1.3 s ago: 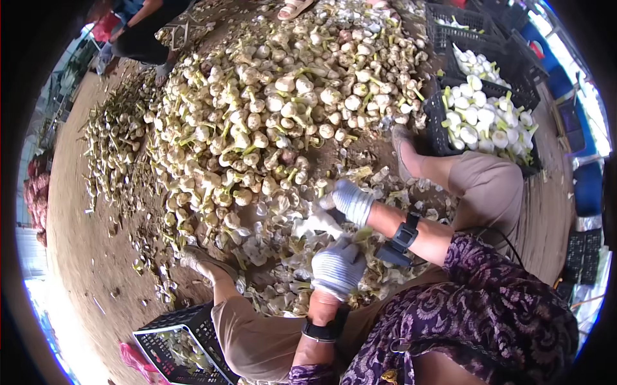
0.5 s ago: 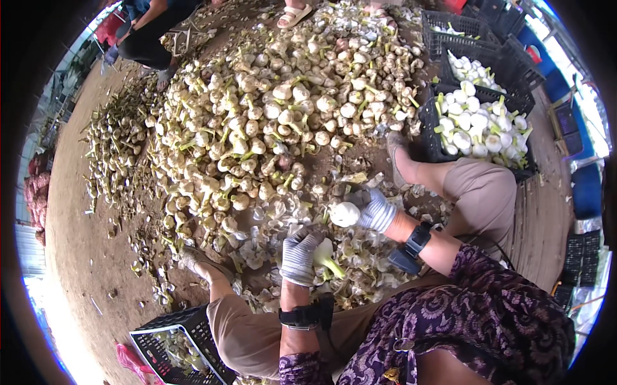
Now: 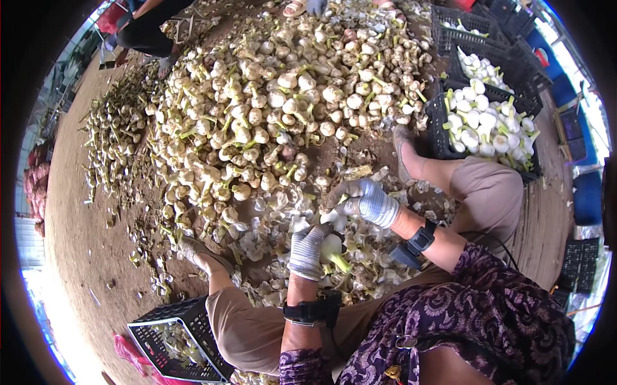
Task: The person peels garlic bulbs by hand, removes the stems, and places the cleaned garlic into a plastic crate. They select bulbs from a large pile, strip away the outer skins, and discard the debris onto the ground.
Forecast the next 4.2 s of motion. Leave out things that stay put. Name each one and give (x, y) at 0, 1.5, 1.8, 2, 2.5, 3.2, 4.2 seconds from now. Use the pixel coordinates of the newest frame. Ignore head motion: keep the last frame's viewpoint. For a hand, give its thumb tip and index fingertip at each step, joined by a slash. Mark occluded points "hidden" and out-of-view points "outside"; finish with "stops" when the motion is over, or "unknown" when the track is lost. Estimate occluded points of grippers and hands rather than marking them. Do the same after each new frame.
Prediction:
round white garlic bulb: (334, 215) (377, 192) (508, 132) hidden hidden hidden hidden
left hand: (325, 225)/(329, 220) (355, 173)/(364, 174) (363, 191)/(365, 190) (326, 227)/(329, 227) (264, 179)/(274, 184) (272, 196)/(269, 185) (285, 190)/(263, 168)
right hand: (341, 209)/(332, 198) (403, 197)/(387, 162) (505, 135)/(505, 131) (530, 148)/(533, 146) (353, 141)/(343, 138) (293, 185)/(295, 171) (269, 168)/(269, 155)

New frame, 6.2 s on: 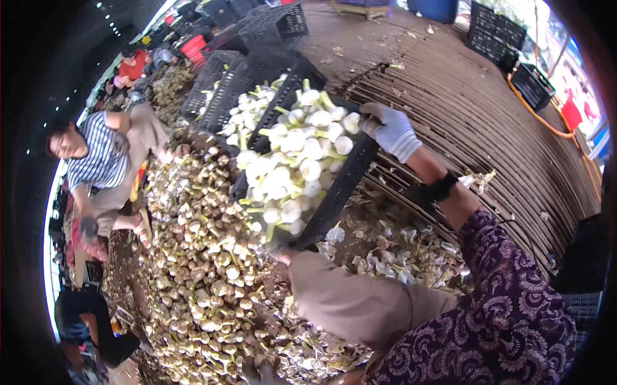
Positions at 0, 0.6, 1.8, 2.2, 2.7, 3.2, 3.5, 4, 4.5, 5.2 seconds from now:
garlic bulb with slim pale stem: hidden outside outside (278, 369) (283, 347) (278, 357) outside outside outside (279, 383)
left hand: (264, 363)/(249, 354) outside outside outside outside outside outside outside outside/(279, 382) outside/(268, 384)
right hand: (360, 125)/(358, 115) (268, 383)/(271, 375) outside/(268, 384) (270, 364)/(272, 365) (274, 339)/(276, 337) (272, 348)/(269, 345) outside/(257, 380) outside (296, 369)/(269, 367) (286, 381)/(272, 375)

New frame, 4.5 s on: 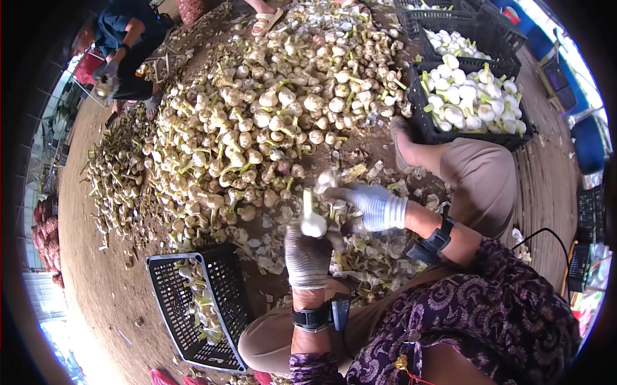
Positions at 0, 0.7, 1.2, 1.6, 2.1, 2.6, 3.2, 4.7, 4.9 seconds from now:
garlic bulb with slim pale stem: (312, 223) (323, 214) (325, 216) (320, 216) (333, 206) (325, 218) (319, 221) hidden hidden
left hand: (287, 222)/(314, 215) (313, 226)/(296, 209) (317, 231)/(310, 214) (328, 229)/(310, 210) (322, 226)/(309, 211) (336, 227)/(313, 214) (303, 228)/(315, 216) (302, 231)/(272, 220) (304, 228)/(278, 214)
right hand: (350, 218)/(331, 190) (341, 216)/(332, 198) (343, 212)/(335, 201) (347, 215)/(341, 205) (343, 186)/(340, 194) (331, 204)/(328, 201) (330, 219)/(320, 204) (287, 195)/(290, 200) (294, 210)/(289, 200)

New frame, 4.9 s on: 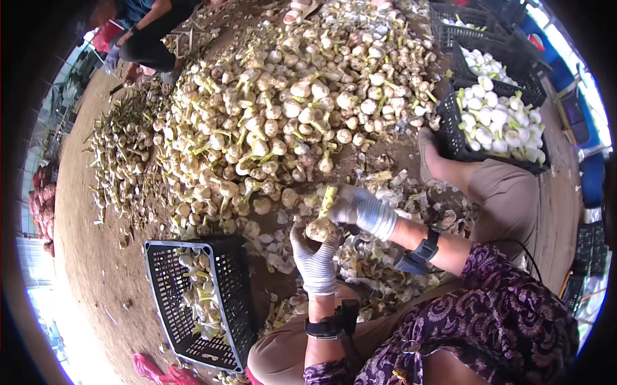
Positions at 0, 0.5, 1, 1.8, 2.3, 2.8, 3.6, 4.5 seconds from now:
garlic bulb with thick green stem: (321, 228) (337, 229) (334, 233) (341, 228) (355, 236) (358, 205) (374, 217) (363, 227)
left hand: (335, 233)/(307, 215) (346, 238)/(330, 219) (327, 231)/(330, 222) (322, 223)/(321, 216) (334, 227)/(320, 216) (360, 250)/(365, 238) (349, 237)/(353, 232) (317, 227)/(307, 218)
right hand: (330, 214)/(323, 201) (353, 219)/(340, 195) (358, 231)/(339, 216) (365, 187)/(357, 175) (360, 219)/(354, 210) (371, 187)/(368, 186) (390, 199)/(381, 186) (388, 227)/(382, 220)

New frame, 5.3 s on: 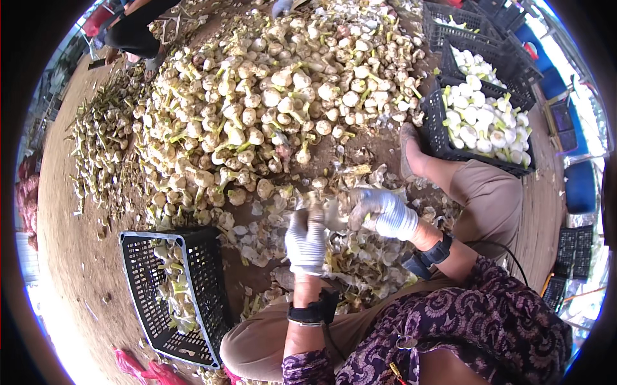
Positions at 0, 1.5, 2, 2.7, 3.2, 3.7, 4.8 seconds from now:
garlic bulb with thick green stem: (335, 215) hidden (306, 220) hidden hidden hidden hidden
garlic bulb with long green stem: (304, 155) (304, 155) (302, 157) (299, 208) (302, 210) (298, 214) (299, 209)
left hand: (314, 206)/(316, 215) (328, 229)/(327, 228) (324, 236)/(316, 222) (312, 218)/(293, 208) (300, 214)/(290, 205) (295, 214)/(292, 209) (309, 224)/(306, 215)
right hand: (367, 219)/(357, 219) (426, 98)/(420, 93) (306, 158)/(304, 148) (306, 202)/(300, 188) (314, 206)/(305, 186) (319, 218)/(301, 201) (323, 205)/(323, 204)

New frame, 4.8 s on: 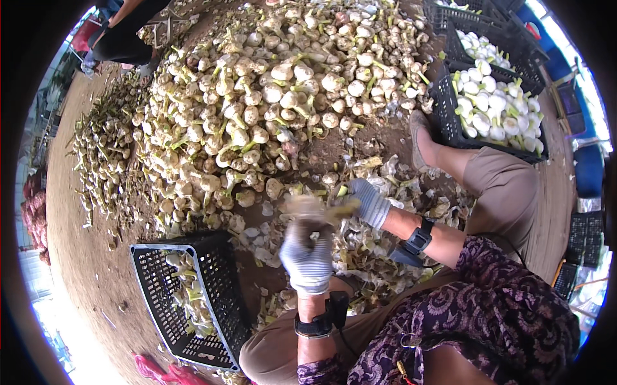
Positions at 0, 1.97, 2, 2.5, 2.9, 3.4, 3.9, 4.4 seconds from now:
garlic bulb with long green stem: (310, 214) (307, 231) (308, 231) (317, 244) (325, 256) (333, 258) (336, 263) (333, 257)
small garlic bulb with yellowish stem: hidden (321, 211) (321, 213) (324, 223) (326, 225) (321, 227) (329, 228) (326, 224)
left hand: (321, 229)/(318, 220) (318, 227)/(308, 218) (320, 226)/(309, 215) (338, 228)/(318, 218) (316, 232)/(320, 217) (324, 232)/(318, 215) (307, 231)/(325, 223) (315, 229)/(314, 214)
right hand: (335, 205)/(335, 203) (328, 192)/(325, 200) (328, 195)/(325, 204) (329, 213)/(317, 196) (341, 216)/(319, 188) (345, 224)/(321, 210) (342, 216)/(320, 202) (341, 223)/(339, 218)

